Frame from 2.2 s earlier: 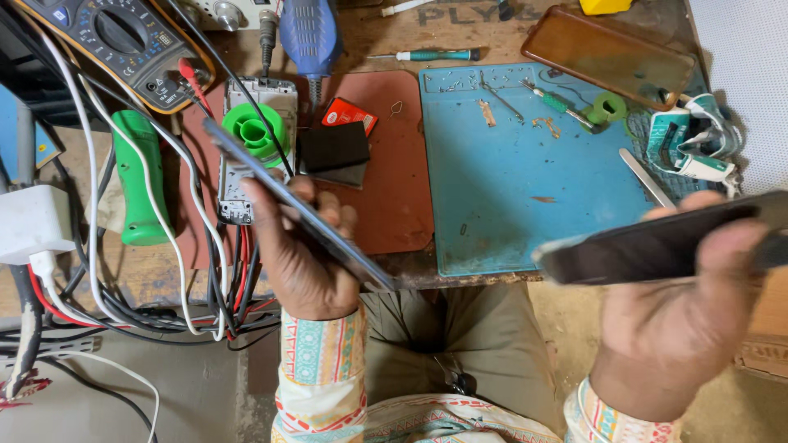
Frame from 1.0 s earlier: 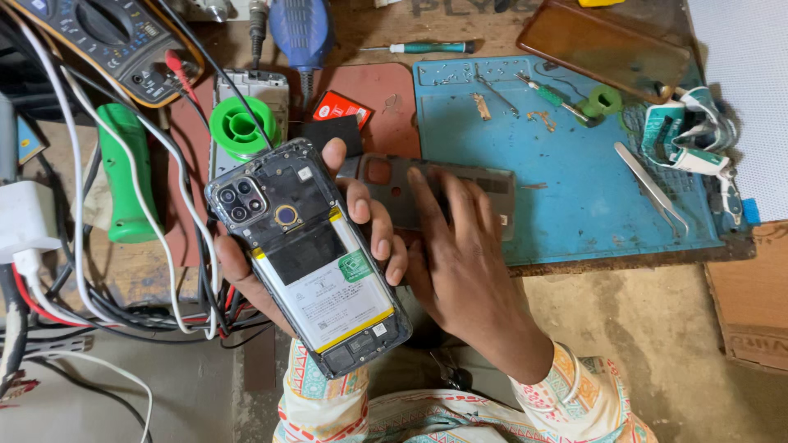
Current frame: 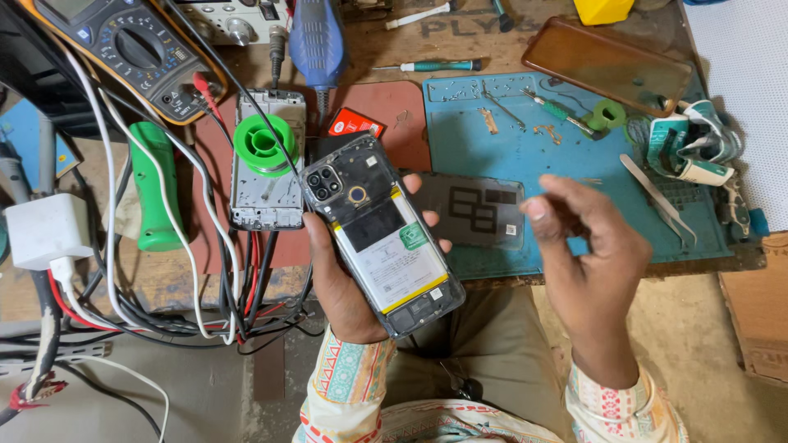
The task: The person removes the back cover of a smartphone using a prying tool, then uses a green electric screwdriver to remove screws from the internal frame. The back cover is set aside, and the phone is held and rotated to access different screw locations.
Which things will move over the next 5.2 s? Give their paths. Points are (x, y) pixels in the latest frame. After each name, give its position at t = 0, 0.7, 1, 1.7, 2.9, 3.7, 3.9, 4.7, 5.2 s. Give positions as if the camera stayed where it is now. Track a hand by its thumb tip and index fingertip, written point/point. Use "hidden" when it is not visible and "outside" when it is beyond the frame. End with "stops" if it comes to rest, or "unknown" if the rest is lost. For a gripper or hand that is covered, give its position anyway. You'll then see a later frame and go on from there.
opened smartphone: (382, 236) (383, 244) (377, 238) (386, 221) (380, 243) (374, 262) (373, 260) (370, 251) (375, 251)
green electric screwdriver: (153, 185) (153, 185) (153, 185) (151, 171) (546, 238) (560, 193) (558, 188) (502, 218) (504, 215)
left hand: (299, 220)/(384, 170) (305, 225)/(394, 178) (304, 217)/(387, 170) (199, 204)/(182, 180) (322, 204)/(398, 166) (321, 211)/(400, 157) (319, 210)/(397, 156) (318, 221)/(376, 147) (324, 226)/(378, 150)
right hand: (530, 204)/(548, 187) (468, 276)/(480, 252) (423, 282)/(437, 261) (269, 200)/(347, 160) (571, 254)/(542, 214) (565, 211)/(552, 155) (564, 206)/(552, 151) (512, 230)/(506, 191) (516, 225)/(507, 190)

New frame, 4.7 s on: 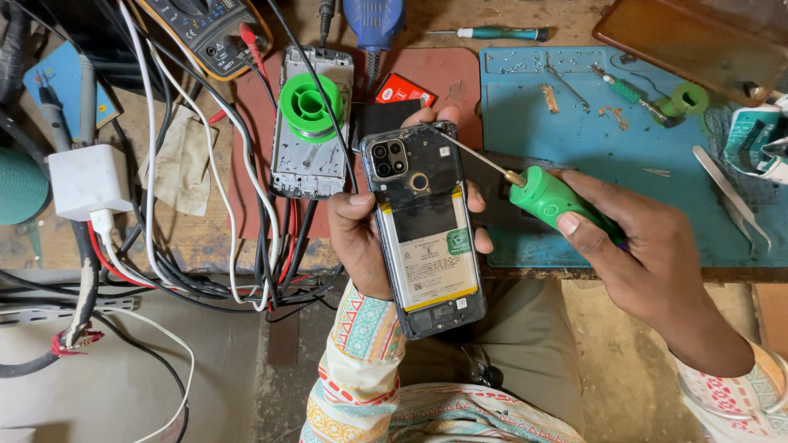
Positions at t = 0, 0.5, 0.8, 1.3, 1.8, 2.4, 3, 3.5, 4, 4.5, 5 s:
opened smartphone: (422, 229) (426, 231) (425, 230) (428, 230) (439, 183) (446, 195) stops
green electric screwdriver: (557, 204) (560, 201) (555, 213) (559, 210) (579, 201) (581, 231) (475, 345) (505, 372) (578, 339) (570, 284) (522, 333)
left hand: (362, 192)/(427, 117) (368, 198)/(429, 121) (366, 196)/(431, 117) (374, 201)/(437, 125) (396, 158)/(379, 100) (466, 181)/(467, 137) (399, 207)/(439, 231) (47, 360)/(108, 383) (342, 348)/(339, 346) (434, 324)/(423, 319) (443, 284)/(434, 245)
right hand: (565, 218)/(561, 176) (570, 214)/(562, 175) (564, 230)/(558, 186) (565, 226)/(563, 183) (588, 213)/(573, 178) (587, 253)/(583, 210) (503, 374)/(470, 318) (534, 389)/(491, 345) (603, 352)/(563, 316) (551, 314)/(557, 274) (556, 382)/(498, 291)

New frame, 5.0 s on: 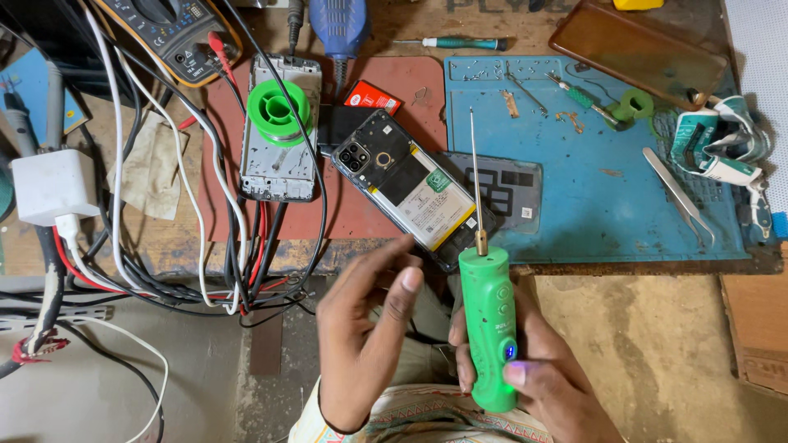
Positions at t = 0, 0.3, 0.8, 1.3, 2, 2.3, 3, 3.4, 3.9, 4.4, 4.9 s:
opened smartphone: (412, 190) (412, 190) (422, 176) (381, 155) (350, 160) (375, 170) (369, 168) (371, 167) (357, 166) stops
green electric screwdriver: (489, 320) (486, 325) (496, 310) (520, 294) (547, 286) (561, 280) (558, 281) (554, 280) (557, 279) (550, 270) (549, 268)
left hand: (414, 276)/(406, 239) (396, 226)/(328, 195) (458, 176)/(323, 127) (385, 155)/(365, 124) (272, 174)/(357, 121) (295, 157)/(390, 127) (289, 165)/(392, 132) (287, 168)/(387, 134) (267, 180)/(363, 131) (270, 186)/(367, 132) (271, 185)/(372, 134)
right hand: (521, 366)/(469, 284) (508, 382)/(470, 289) (539, 351)/(490, 270) (558, 305)/(507, 259) (539, 306)/(544, 254) (561, 304)/(562, 250) (558, 305)/(559, 252) (553, 305)/(556, 253) (557, 303)/(554, 252) (547, 293)/(547, 244) (545, 289)/(544, 242)

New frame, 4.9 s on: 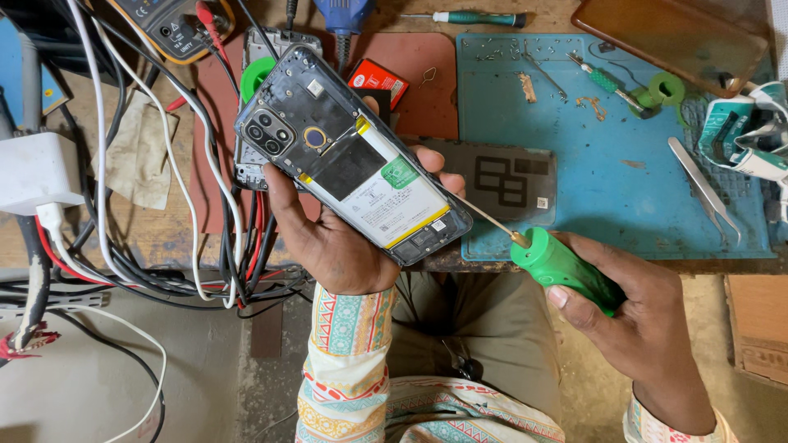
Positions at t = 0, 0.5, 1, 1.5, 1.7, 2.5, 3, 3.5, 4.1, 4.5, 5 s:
opened smartphone: (355, 156) (360, 158) (361, 158) (368, 156) (372, 157) (367, 160) (380, 194) (379, 194) (369, 179) stops
green electric screwdriver: (559, 267) (550, 261) (543, 257) (541, 254) (539, 252) (541, 257) (557, 273) (558, 266) (550, 270) (545, 268) (543, 269)
left hand: (260, 178)/(371, 122) (266, 178)/(370, 125) (267, 173)/(378, 128) (272, 167)/(389, 116) (279, 167)/(395, 115) (278, 156)/(400, 118) (313, 141)/(421, 161) (308, 146)/(422, 157) (291, 163)/(410, 148) (279, 183)/(397, 145) (285, 193)/(396, 147)
right hand: (554, 289)/(554, 239) (545, 283)/(547, 235) (540, 281)/(539, 232) (538, 278)/(536, 232) (536, 277)/(534, 232) (540, 282)/(536, 237) (559, 301)/(552, 246) (556, 291)/(551, 240) (548, 295)/(547, 246) (542, 292)/(541, 247) (541, 293)/(539, 248)

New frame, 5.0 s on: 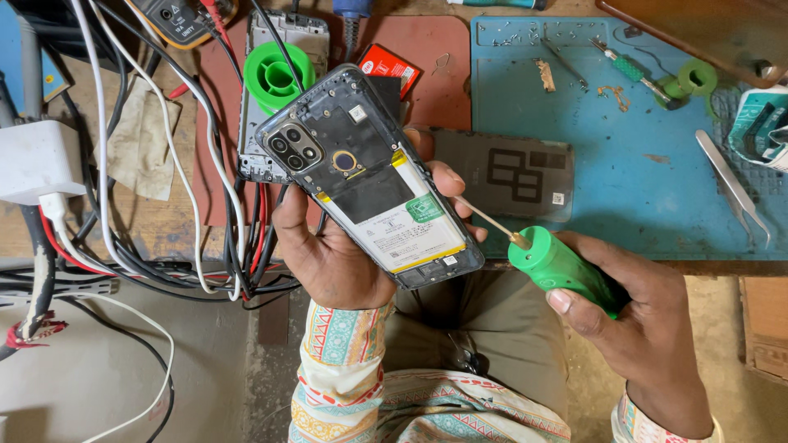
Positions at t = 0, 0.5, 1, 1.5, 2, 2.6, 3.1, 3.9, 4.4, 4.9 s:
opened smartphone: (371, 177) (376, 177) (380, 179) (397, 192) (383, 173) (382, 185) (381, 182) (385, 181) (386, 182) (390, 185)
green electric screwdriver: (558, 267) (558, 263) (556, 259) (556, 255) (563, 248) (549, 260) stops
left hand: (286, 187)/(403, 138) (289, 183)/(401, 131) (294, 177)/(419, 139) (307, 192)/(423, 140) (290, 174)/(388, 123) (258, 175)/(402, 133) (255, 180)/(404, 133) (262, 176)/(411, 133) (262, 173)/(415, 136) (272, 167)/(426, 138)
right hand: (555, 293)/(553, 244) (555, 289)/(554, 240) (554, 287)/(553, 238) (549, 284)/(547, 236) (568, 274)/(557, 226) (548, 285)/(546, 237) (549, 282)/(544, 239) stops

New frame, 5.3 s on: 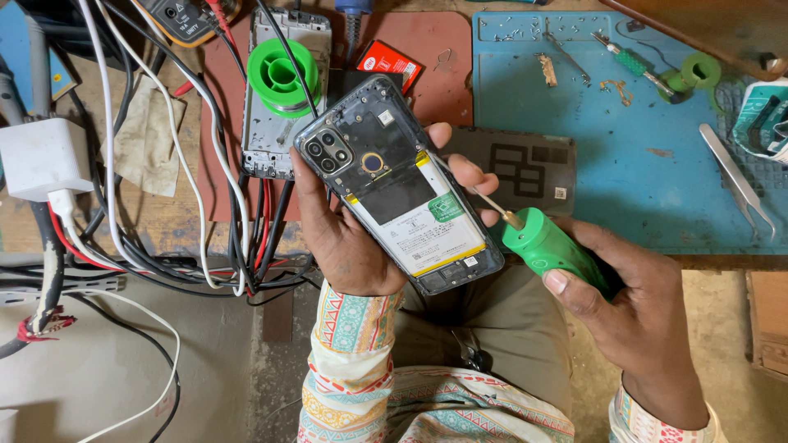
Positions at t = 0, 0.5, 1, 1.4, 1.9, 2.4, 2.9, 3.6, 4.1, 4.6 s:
opened smartphone: (398, 185) (381, 178) (371, 175) (373, 175) (385, 178) (384, 175) (363, 172) (344, 171) (364, 170) (390, 188)
left hand: (285, 161)/(435, 136) (260, 169)/(404, 143) (251, 171)/(391, 120) (253, 171)/(391, 121) (266, 169)/(408, 131) (263, 173)/(407, 123) (240, 180)/(370, 124) (223, 184)/(334, 124) (242, 176)/(375, 124) (284, 147)/(424, 136)

